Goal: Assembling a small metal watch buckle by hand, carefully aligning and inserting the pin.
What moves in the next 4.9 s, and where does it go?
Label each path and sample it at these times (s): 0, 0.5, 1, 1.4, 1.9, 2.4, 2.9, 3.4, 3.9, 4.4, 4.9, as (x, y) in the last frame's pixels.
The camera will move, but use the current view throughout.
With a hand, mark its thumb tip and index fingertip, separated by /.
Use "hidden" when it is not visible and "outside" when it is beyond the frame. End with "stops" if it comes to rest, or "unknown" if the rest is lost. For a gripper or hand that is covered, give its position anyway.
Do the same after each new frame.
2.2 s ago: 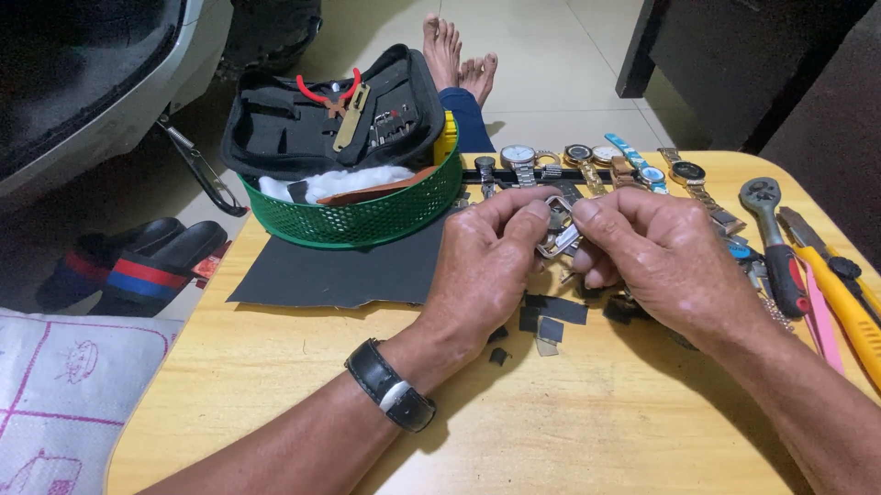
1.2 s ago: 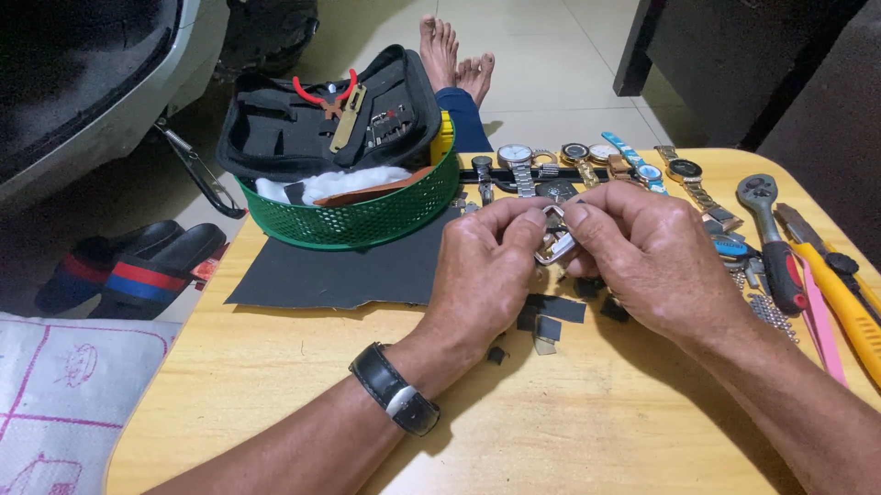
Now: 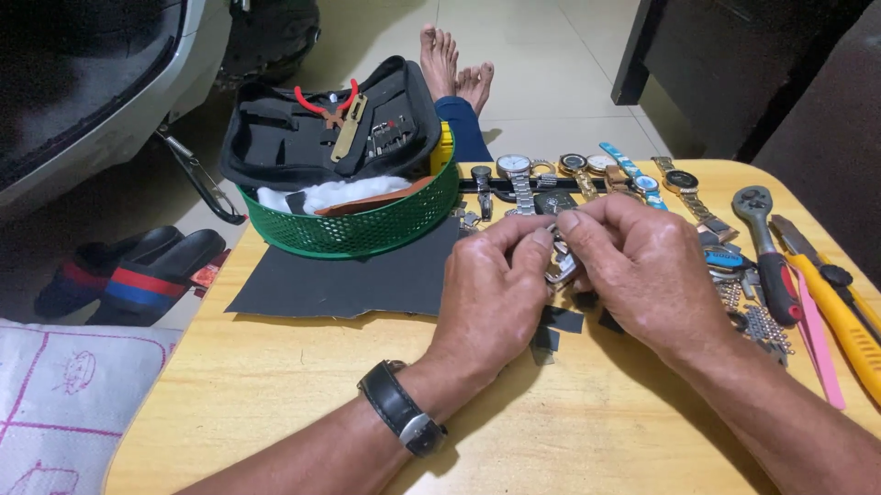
silver rectangular metal watch frame (buckle): (559, 256) (555, 247) (560, 254) (560, 256) (561, 251) (553, 236) (568, 245) (536, 235) (540, 221) (558, 226) (551, 231)
small dark sandpaper piece: (560, 217) (566, 219) (565, 218) (565, 220) (570, 215) (614, 193) (592, 202) (559, 222) (571, 229) (585, 211) (589, 208)
left hand: (543, 238)/(558, 228) (538, 235)/(552, 222) (540, 238)/(558, 226) (539, 242)/(558, 230) (541, 238)/(556, 224) (534, 230)/(540, 204) (552, 243)/(556, 217) (519, 218)/(510, 183) (543, 223)/(534, 182) (558, 241)/(554, 220) (559, 243)/(554, 208)
right hand: (570, 229)/(567, 240) (572, 236)/(565, 236) (573, 232)/(569, 235) (574, 233)/(567, 236) (578, 228)/(568, 220) (625, 190)/(619, 189) (603, 204)/(587, 212) (570, 240)/(562, 223) (585, 219)/(558, 223) (599, 207)/(590, 216) (593, 217)/(586, 225)

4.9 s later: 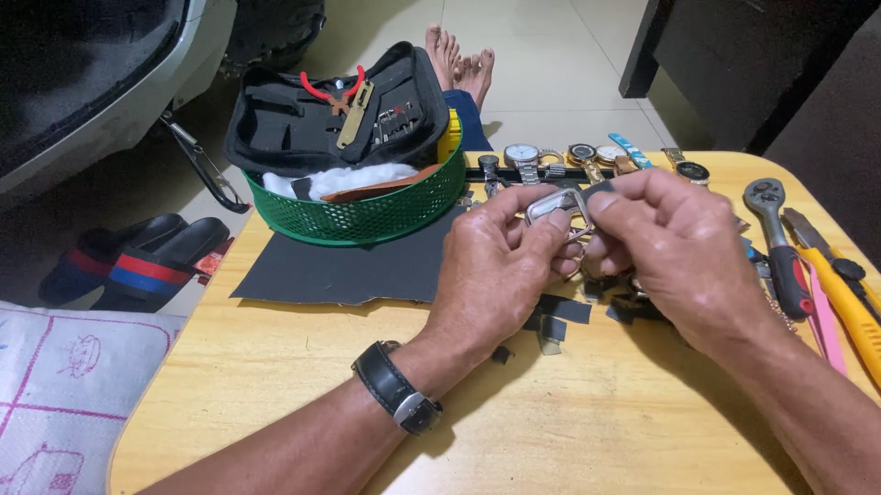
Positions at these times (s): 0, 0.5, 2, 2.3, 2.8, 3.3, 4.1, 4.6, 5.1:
right hand: (602, 202)/(595, 211) (597, 214)/(599, 224) (593, 212)/(594, 212) (594, 213)/(595, 215) (593, 214)/(593, 206) (594, 209)/(594, 206) (591, 213)/(581, 199) (590, 210)/(578, 210) (595, 206)/(588, 197)

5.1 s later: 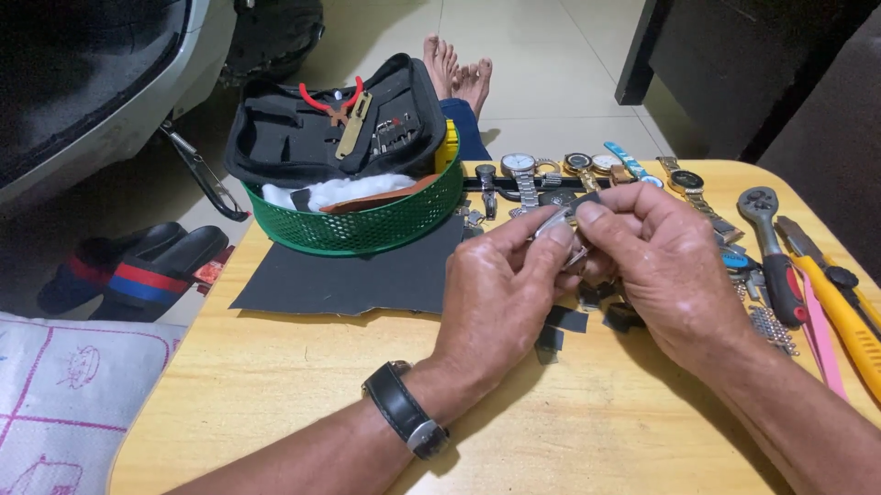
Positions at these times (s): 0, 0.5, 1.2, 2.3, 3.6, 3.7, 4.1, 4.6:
small dark sandpaper piece: (586, 202) (584, 207) (590, 207) (589, 195) (571, 214) (561, 221) (573, 222) (574, 213)
left hand: (565, 243)/(558, 204) (551, 232)/(536, 217) (566, 249)/(554, 205) (545, 226)/(538, 204) (543, 228)/(567, 234) (541, 230)/(561, 231) (543, 221)/(563, 226) (556, 235)/(570, 217)
right hand: (591, 219)/(584, 210) (590, 221)/(586, 214) (590, 222)/(581, 233) (595, 206)/(585, 230) (586, 209)/(571, 248) (575, 226)/(557, 244) (587, 217)/(566, 230) (590, 213)/(578, 250)

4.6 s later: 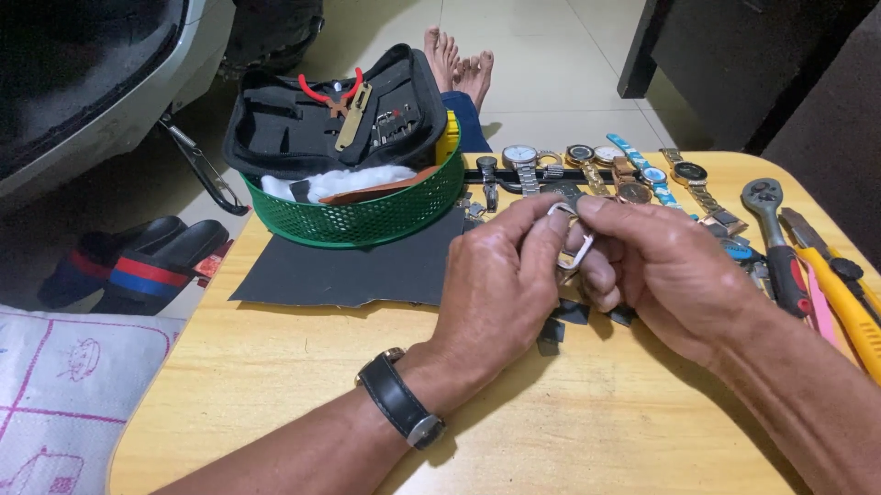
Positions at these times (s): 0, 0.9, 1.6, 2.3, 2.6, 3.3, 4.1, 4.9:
silver rectangular metal watch frame (buckle): (570, 238) (580, 219) (584, 231) (586, 247) (570, 222) (577, 232) (572, 236) (578, 233)
small dark sandpaper piece: (577, 202) (598, 189) (597, 207) (585, 207) (591, 207) stops
left hand: (558, 224)/(572, 206) (561, 218)/(568, 202) (572, 233)/(564, 194) (578, 235)/(584, 212) (561, 213)/(571, 210) (569, 231)/(572, 216) (557, 223)/(566, 214) (560, 226)/(568, 210)
right hand: (593, 202)/(581, 239) (613, 181)/(594, 220) (614, 201)/(603, 236) (601, 202)/(589, 252) (604, 204)/(581, 229) (605, 200)/(587, 242) (601, 221)/(590, 250) (599, 212)/(582, 249)

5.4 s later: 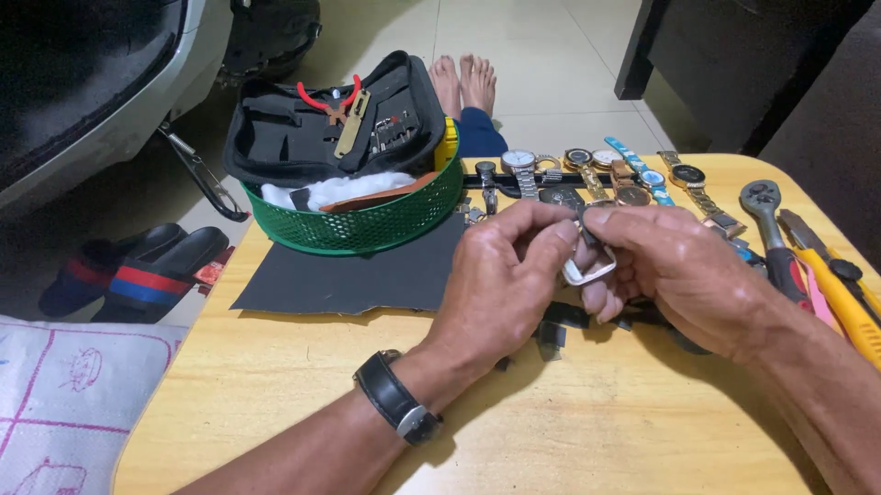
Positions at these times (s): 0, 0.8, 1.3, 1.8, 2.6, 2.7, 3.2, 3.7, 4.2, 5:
silver rectangular metal watch frame (buckle): (588, 254) (575, 241) (590, 236) (584, 236) (566, 237) (570, 248) (574, 257) (570, 259) (565, 234) (551, 231)
small dark sandpaper piece: (585, 220) (597, 229) (599, 206) (596, 200) (582, 230) (577, 222) (568, 216) (573, 223) (589, 212) (601, 201)
left hand: (568, 238)/(581, 235) (560, 233)/(574, 200) (570, 228)/(583, 234) (571, 227)/(582, 219) (551, 233)/(558, 209) (554, 241)/(565, 212) (556, 246)/(568, 230) (552, 250)/(567, 221) (544, 230)/(550, 203) (534, 219)/(544, 197)
right hand: (599, 218)/(579, 257) (608, 217)/(574, 248) (617, 196)/(593, 229) (612, 191)/(579, 223) (596, 228)/(567, 250) (587, 228)/(568, 262) (586, 217)/(578, 262) (584, 232)/(575, 275) (596, 220)/(581, 247) (609, 207)/(594, 203)

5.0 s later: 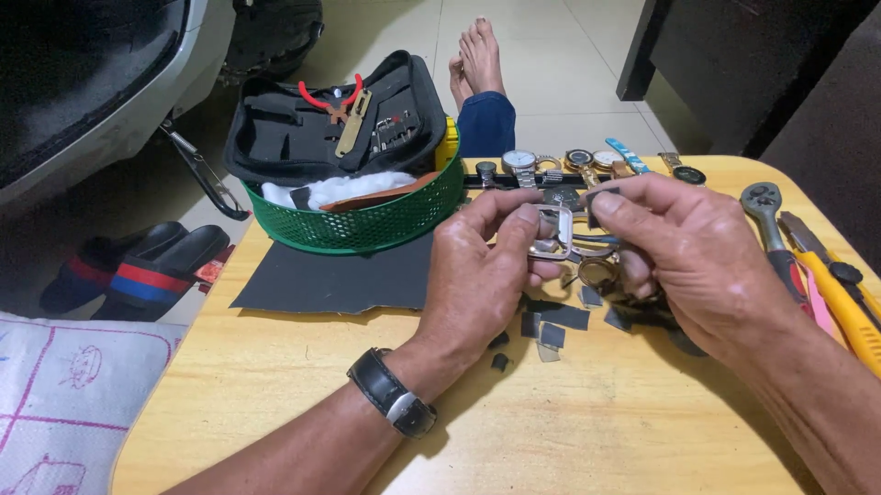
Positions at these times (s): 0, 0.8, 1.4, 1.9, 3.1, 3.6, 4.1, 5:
silver rectangular metal watch frame (buckle): (551, 231) (568, 245) (574, 247) (571, 260) (568, 241) (573, 242) (565, 229) (560, 226)
small dark sandpaper piece: (600, 201) (581, 214) (583, 210) (575, 226) (591, 216) (591, 202) (577, 224) (574, 223)
left hand: (533, 219)/(543, 197) (556, 233)/(568, 203) (554, 242)/(568, 213) (554, 247)/(571, 220) (541, 232)/(560, 215) (552, 234)/(567, 220) (542, 230)/(550, 203) (540, 227)/(545, 200)
right hand: (608, 207)/(594, 203) (589, 227)/(587, 243) (592, 223)/(588, 236) (583, 243)/(587, 261) (607, 236)/(591, 233) (603, 215)/(595, 237) (587, 239)/(573, 232) (585, 240)/(569, 228)

